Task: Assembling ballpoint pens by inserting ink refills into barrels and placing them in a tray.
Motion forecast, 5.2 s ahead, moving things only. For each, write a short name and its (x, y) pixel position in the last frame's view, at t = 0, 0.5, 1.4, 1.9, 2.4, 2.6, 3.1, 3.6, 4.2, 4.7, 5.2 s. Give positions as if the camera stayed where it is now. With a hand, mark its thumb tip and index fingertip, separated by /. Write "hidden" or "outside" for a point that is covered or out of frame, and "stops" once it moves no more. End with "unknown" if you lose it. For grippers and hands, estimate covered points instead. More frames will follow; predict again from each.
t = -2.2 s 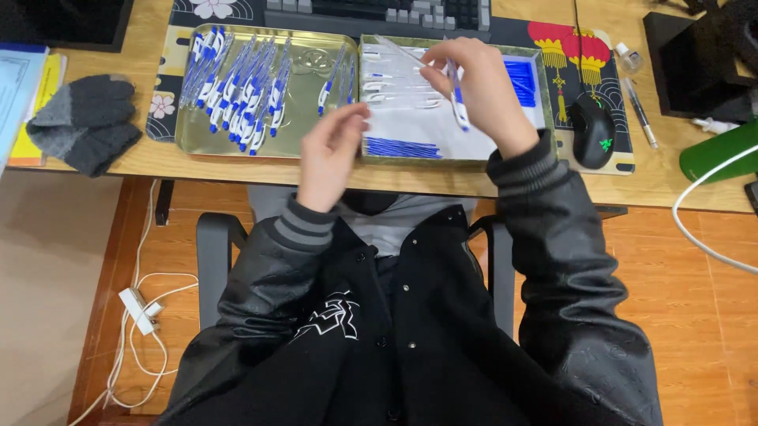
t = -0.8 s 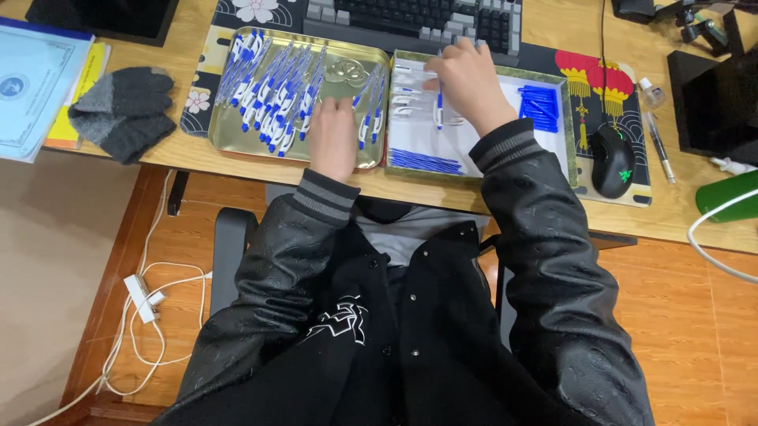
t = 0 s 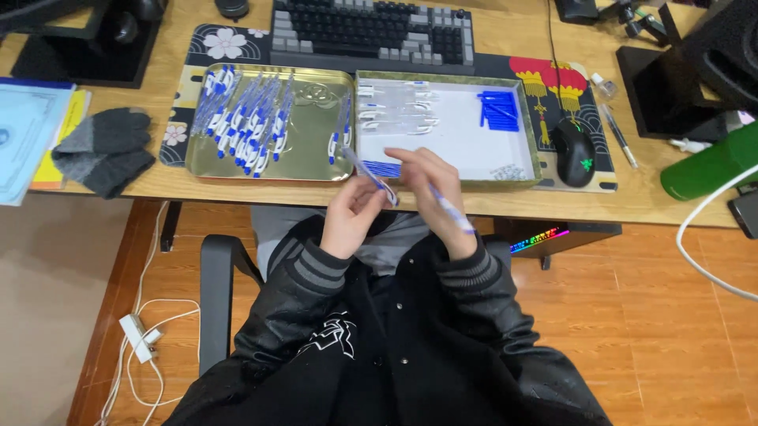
blue and white ballpoint pen: (448, 207) (417, 214) (427, 204) (444, 206) (526, 142) (503, 146) (500, 140) (463, 159) (449, 156) (411, 173) (406, 163)
clear pen with white clip: (370, 175) (340, 173) (342, 177) (337, 175) (304, 160) (307, 160) (311, 161) (335, 146) (278, 138) (295, 135) (364, 106)
blue pen plunger: hidden hidden hidden (391, 179) (507, 113) (500, 119) (495, 121) hidden hidden hidden hidden
thin blue ink refill: hidden hidden hidden hidden hidden hidden hidden hidden (415, 146) (383, 165) hidden
left hand: (385, 192)/(385, 178) (367, 184)/(364, 167) (366, 185)/(366, 172) (355, 179)/(353, 170) (321, 168)/(319, 158) (323, 166)/(322, 157) (325, 166)/(326, 157) (352, 157)/(348, 144) (300, 143)/(299, 133) (314, 141)/(311, 130) (383, 125)/(380, 112)
right hand: (408, 162)/(387, 152) (378, 189)/(371, 180) (410, 170)/(395, 183) (404, 175)/(396, 188) (526, 129)/(523, 120) (515, 140)/(504, 140) (504, 134)/(499, 134) (433, 148)/(426, 137) (437, 153)/(432, 149) (385, 168)/(380, 158) (389, 148)/(393, 135)

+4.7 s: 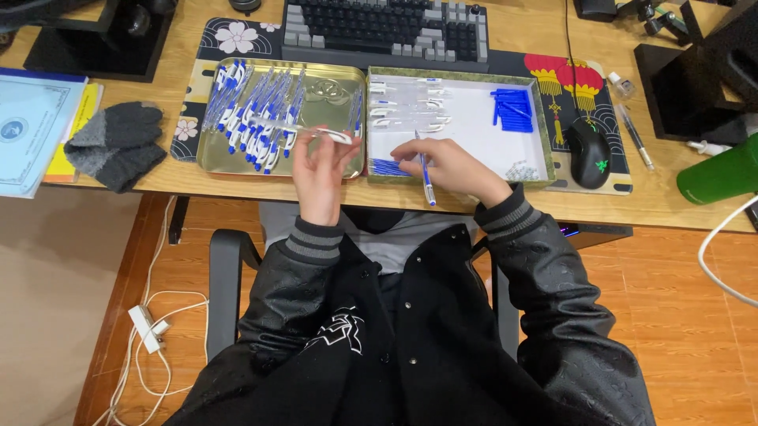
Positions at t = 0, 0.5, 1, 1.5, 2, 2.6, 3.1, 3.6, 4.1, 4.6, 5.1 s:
blue and white ballpoint pen: (424, 170) (419, 160) (418, 160) (463, 134) (537, 164) (509, 163) (445, 103) (419, 92) (431, 124) (436, 187) (448, 215)
clear pen with white clip: (308, 130) (378, 102) (369, 102) (326, 94) (321, 97) (410, 125) (415, 77) (399, 78) hidden hidden hidden
clear pen with white clip: (353, 123) (353, 123) (353, 123) (353, 123) (353, 123) (353, 123) (353, 123) (349, 118) (344, 122) (414, 198) (354, 181)
left hand: (327, 137)/(324, 125) (396, 122)/(394, 109) (390, 120)/(384, 108) (350, 115)/(345, 102) (345, 121)/(342, 113) (420, 155)/(424, 142) (380, 149)/(390, 143) (350, 142)/(341, 130) (324, 157)/(329, 152) (414, 204)/(418, 189) (384, 186)/(376, 173)
right hand: (398, 166)/(392, 155) (402, 145)/(406, 132) (405, 138)/(407, 129) (463, 124)/(461, 119) (552, 153)/(538, 166) (480, 139)/(472, 122) (435, 94)/(438, 91) (418, 75)/(413, 74) (409, 107)/(403, 99) (403, 161)/(397, 153) (400, 182)/(393, 185)

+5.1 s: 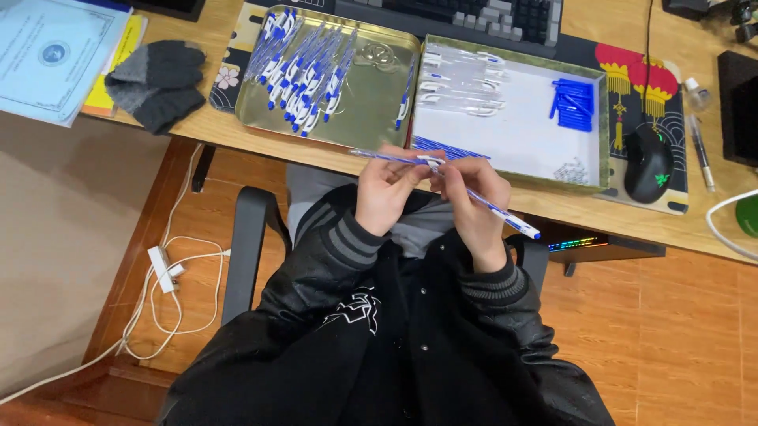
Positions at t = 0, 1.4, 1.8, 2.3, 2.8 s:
blue and white ballpoint pen: (495, 209) (506, 197) (713, 167) (598, 135) (549, 146)
clear pen with white clip: (400, 159) (365, 129) (350, 124) (360, 124) (361, 122)
blue pen plunger: hidden (477, 153) (675, 108) (549, 154) (538, 131)
left hand: (431, 168)/(424, 153) (377, 136)/(373, 124) (367, 131)/(367, 123) (375, 132)/(375, 124) (376, 131)/(376, 125)
right hand: (449, 167)/(441, 169) (479, 156)/(478, 151) (668, 113)/(689, 123) (597, 99)/(589, 99) (544, 131)/(542, 131)

